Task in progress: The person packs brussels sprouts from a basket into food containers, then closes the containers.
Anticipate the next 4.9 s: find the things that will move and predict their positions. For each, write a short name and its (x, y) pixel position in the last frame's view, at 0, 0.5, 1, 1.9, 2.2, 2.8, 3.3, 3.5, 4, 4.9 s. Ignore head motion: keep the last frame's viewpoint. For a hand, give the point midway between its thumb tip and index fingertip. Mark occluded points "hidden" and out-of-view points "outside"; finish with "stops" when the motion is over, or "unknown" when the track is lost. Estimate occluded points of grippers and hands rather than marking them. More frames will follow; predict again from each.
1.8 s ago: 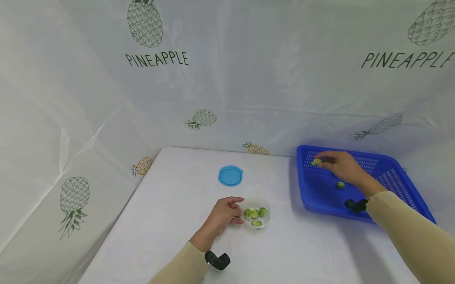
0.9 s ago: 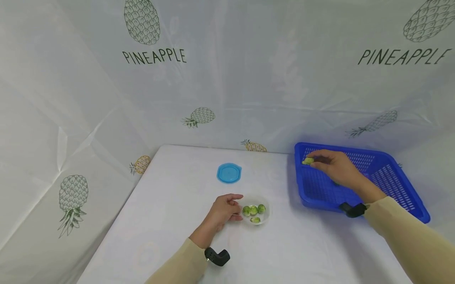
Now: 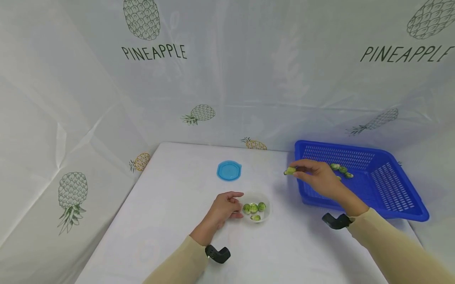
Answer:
green brussels sprout: (290, 170) (274, 185) (259, 194) (253, 198) stops
right hand: (295, 172) (277, 187) (261, 196) (255, 200) (255, 202) (256, 197) (258, 195) (258, 194) (264, 185) (297, 160)

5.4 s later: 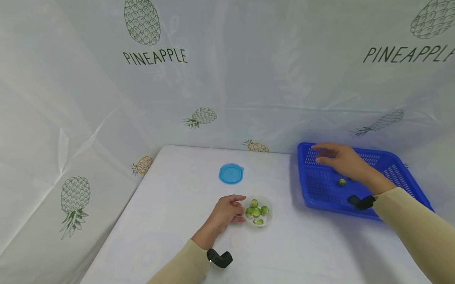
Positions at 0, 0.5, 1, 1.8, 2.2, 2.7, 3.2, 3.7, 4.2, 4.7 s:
green brussels sprout: (342, 182) (342, 182) (342, 182) (335, 183) (332, 181) (330, 181) (326, 173) (323, 167) (321, 163) (320, 160)
right hand: (317, 153) (335, 161) (349, 169) (337, 175) (335, 182) (332, 182) (328, 177) (324, 169) (323, 164) (323, 161)

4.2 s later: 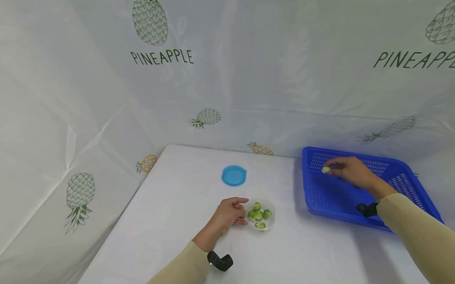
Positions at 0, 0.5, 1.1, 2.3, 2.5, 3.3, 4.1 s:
green brussels sprout: (326, 170) (325, 167) (324, 166) (306, 176) (302, 178) (279, 191) (260, 211)
right hand: (329, 170) (328, 167) (328, 166) (310, 178) (305, 180) (282, 195) (262, 215)

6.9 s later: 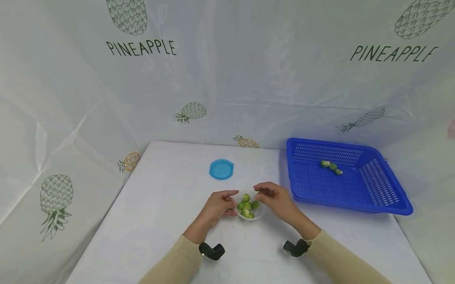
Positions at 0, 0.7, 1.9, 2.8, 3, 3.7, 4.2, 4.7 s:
right hand: (257, 195) (285, 170) (317, 145) (329, 159) (329, 160) (334, 164) (329, 167) (327, 169)

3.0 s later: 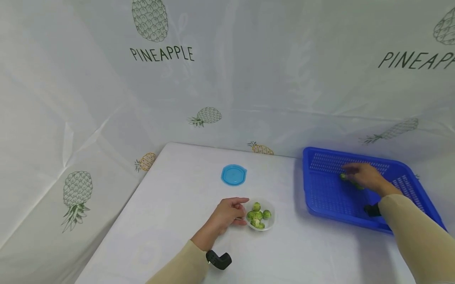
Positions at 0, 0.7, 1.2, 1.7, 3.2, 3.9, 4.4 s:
green brussels sprout: (344, 176) (347, 181) (346, 181) (346, 182) (328, 167) stops
right hand: (351, 174) (356, 178) (350, 181) (348, 183) (332, 168) stops

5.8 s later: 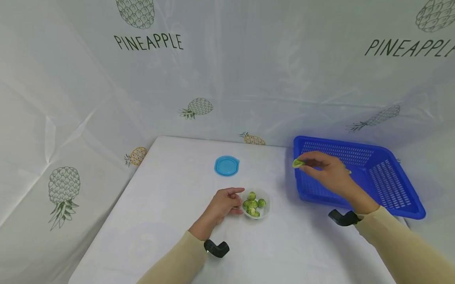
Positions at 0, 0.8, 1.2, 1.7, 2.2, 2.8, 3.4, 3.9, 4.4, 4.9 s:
green brussels sprout: (299, 163) (274, 187) (266, 198) (263, 202) (263, 205) (261, 208) stops
right hand: (303, 166) (277, 190) (269, 201) (265, 206) (264, 210) (264, 208) (265, 204) (274, 194) (294, 172) (314, 152)

